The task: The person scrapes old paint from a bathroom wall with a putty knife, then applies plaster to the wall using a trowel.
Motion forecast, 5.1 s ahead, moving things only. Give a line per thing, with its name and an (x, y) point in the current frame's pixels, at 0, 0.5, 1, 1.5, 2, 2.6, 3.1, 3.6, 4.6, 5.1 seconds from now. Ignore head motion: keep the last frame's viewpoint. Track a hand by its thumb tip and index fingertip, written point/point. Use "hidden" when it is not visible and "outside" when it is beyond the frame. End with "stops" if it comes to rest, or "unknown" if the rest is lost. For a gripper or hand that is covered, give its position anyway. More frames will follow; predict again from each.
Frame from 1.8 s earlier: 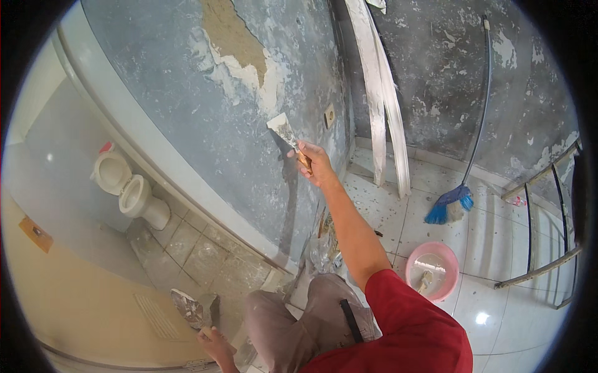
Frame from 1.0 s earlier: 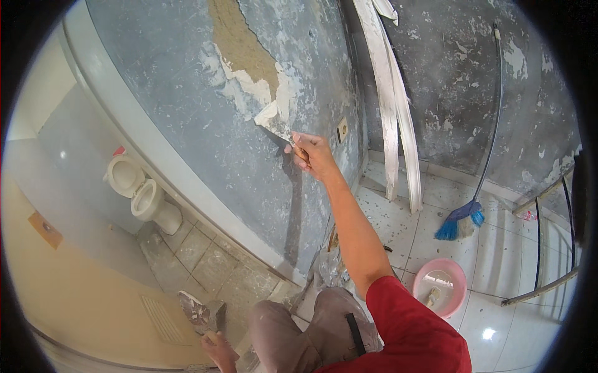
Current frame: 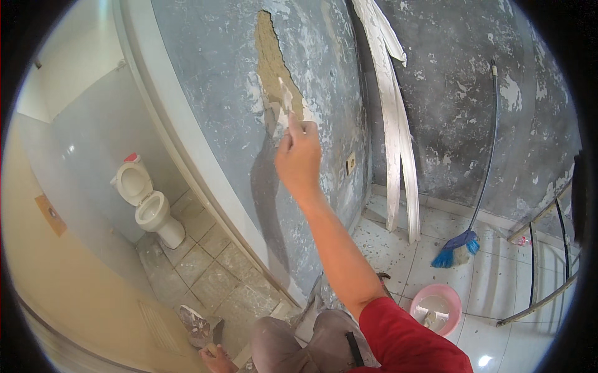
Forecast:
putty knife with wooden handle: (287, 103) (263, 142) (271, 138) (282, 156) (295, 172) (268, 110) (273, 86) (239, 109) (274, 151) (309, 169)
left hand: (218, 347)/(211, 349) (214, 352)/(208, 352) (214, 353)/(208, 354) (214, 350)/(208, 352) (214, 351)/(208, 352) (213, 349)/(207, 350) (212, 349)/(206, 350) (207, 353)/(202, 354) (213, 349)/(207, 350) (214, 346)/(207, 346)
right hand: (289, 136)/(292, 116) (265, 178)/(269, 153) (284, 173)/(280, 151) (296, 187)/(288, 164) (309, 182)/(303, 173) (285, 121)/(279, 112) (273, 116)/(281, 98) (245, 149)/(251, 124) (299, 175)/(288, 160) (317, 184)/(314, 172)

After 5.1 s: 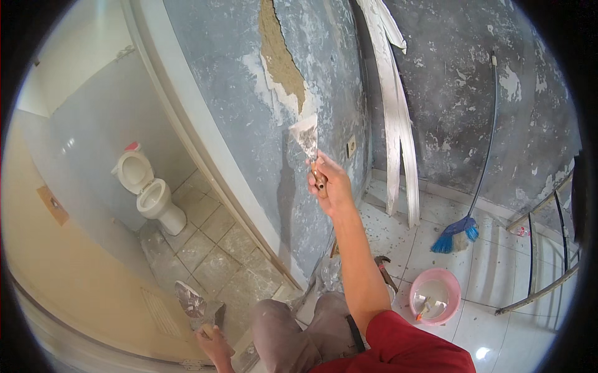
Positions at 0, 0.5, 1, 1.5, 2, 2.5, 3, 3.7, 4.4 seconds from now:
putty knife with wooden handle: (309, 147) (285, 113) (295, 110) (290, 128) (286, 150) (316, 231) (324, 246) (387, 259) (351, 264)
rounded trowel with wooden handle: (192, 303) (190, 302) (193, 301) (195, 300) (199, 295) (292, 266) (304, 270) (319, 256) (327, 256)
left hand: (215, 328)/(208, 328) (214, 330)/(207, 330) (216, 330)/(209, 329) (217, 328)/(211, 329) (220, 328)/(212, 327) (283, 312)/(281, 303) (294, 311)/(299, 305) (304, 304)/(304, 290) (326, 302)/(319, 283)
right hand: (318, 161)/(314, 151) (282, 145)/(285, 125) (293, 139)/(297, 122) (294, 159)/(293, 143) (301, 173)/(300, 155) (325, 246)/(317, 242) (351, 255)/(331, 247) (393, 268)/(383, 259) (363, 277)/(355, 266)

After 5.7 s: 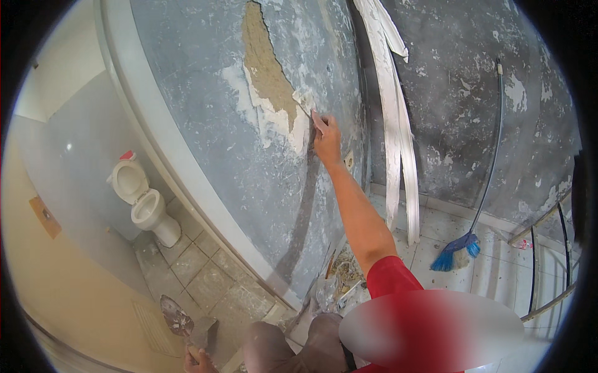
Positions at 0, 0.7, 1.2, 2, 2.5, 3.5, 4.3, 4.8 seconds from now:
putty knife with wooden handle: (306, 105) (309, 115) (310, 117) (307, 167) (303, 164) (304, 179) (325, 287) (371, 282)
rounded trowel with wooden handle: (178, 318) (183, 316) (183, 318) (183, 315) (186, 314) (190, 312) (308, 308) (302, 297)
left hand: (201, 351)/(192, 345) (205, 349)/(202, 348) (204, 350)/(202, 349) (205, 346)/(202, 345) (207, 346)/(203, 340) (211, 348)/(208, 342) (299, 342)/(302, 331) (291, 340)/(291, 324)
right hand: (318, 130)/(312, 112) (326, 137)/(315, 122) (322, 141)/(314, 125) (318, 191)/(308, 175) (316, 190)/(308, 174) (315, 202)/(306, 187) (352, 293)/(332, 286) (383, 297)/(374, 289)

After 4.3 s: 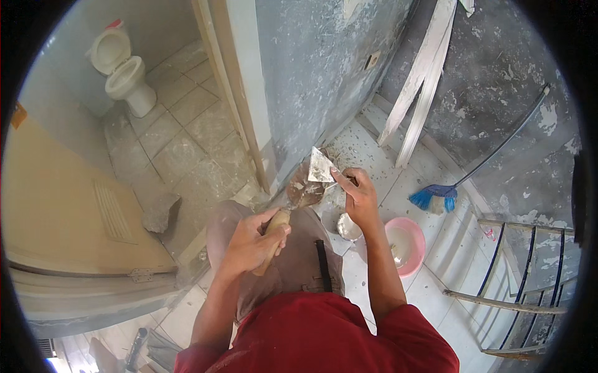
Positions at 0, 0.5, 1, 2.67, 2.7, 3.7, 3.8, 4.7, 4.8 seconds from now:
putty knife with wooden handle: (324, 170) (366, 183) (331, 195) outside outside outside (367, 14) (351, 273) (342, 278)
rounded trowel with wooden handle: (305, 187) (300, 173) (314, 163) (157, 194) (156, 193) (165, 188) (175, 184) (307, 220) (307, 225)
left hand: (286, 229)/(290, 215) (278, 225)/(277, 205) (300, 219)/(293, 194) (180, 236)/(165, 227) (178, 236)/(164, 228) (183, 234)/(166, 220) (188, 233)/(172, 216) (275, 230)/(279, 224) (280, 240)/(284, 233)
right hand: (350, 186)/(334, 171) (373, 204)/(369, 191) (339, 210)/(331, 202) outside outside (371, 19)/(370, 3) (372, 35)/(369, 20) (344, 282)/(347, 284) (330, 284)/(340, 282)

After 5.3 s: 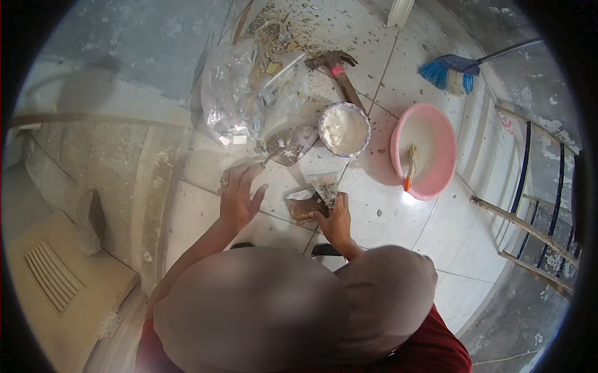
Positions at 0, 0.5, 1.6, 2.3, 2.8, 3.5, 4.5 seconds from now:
putty knife with wooden handle: (326, 190) (340, 174) (381, 144) (366, 150) (369, 158) (368, 169) (356, 156)
small patterned tub of plaster: (344, 130) (344, 130) (352, 130) (359, 145) (361, 155) (359, 160) (357, 157)
rusty flat scraper with red edge: (306, 206) (319, 200) (342, 207) stops
left hand: (262, 184)/(256, 166) (297, 196)/(293, 187) (323, 139)/(322, 140) (331, 157)/(330, 153) (336, 164)/(333, 162) (336, 171)/(333, 167) (333, 165)/(329, 160)
right hand: (315, 212)/(332, 196) (331, 197)/(342, 189) (392, 172)/(396, 151) (368, 184)/(373, 166) (369, 182)/(373, 168) (368, 186)/(369, 181) (372, 181)/(365, 163)

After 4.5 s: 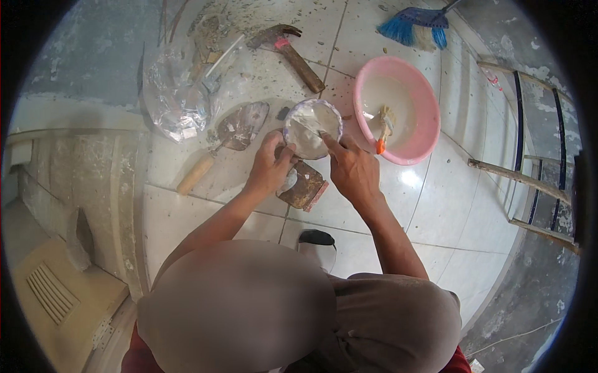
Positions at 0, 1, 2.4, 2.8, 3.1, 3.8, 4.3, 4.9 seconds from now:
putty knife with wooden handle: (316, 130) (314, 153) (313, 152) (310, 147) (317, 152) (327, 149) (323, 160) (322, 154)
left hand: (294, 144)/(290, 141) (287, 149)/(286, 149) (287, 152)/(283, 151) (289, 154)/(287, 152) (287, 152)/(287, 153) (289, 157)/(285, 160) (289, 160)/(285, 160) (286, 149)/(280, 152)
right hand: (339, 155)/(328, 136) (322, 173)/(318, 161) (323, 180)/(322, 166) (314, 171)/(314, 159) (322, 175)/(322, 161) (336, 174)/(336, 157) (331, 180)/(327, 169) (336, 169)/(332, 178)

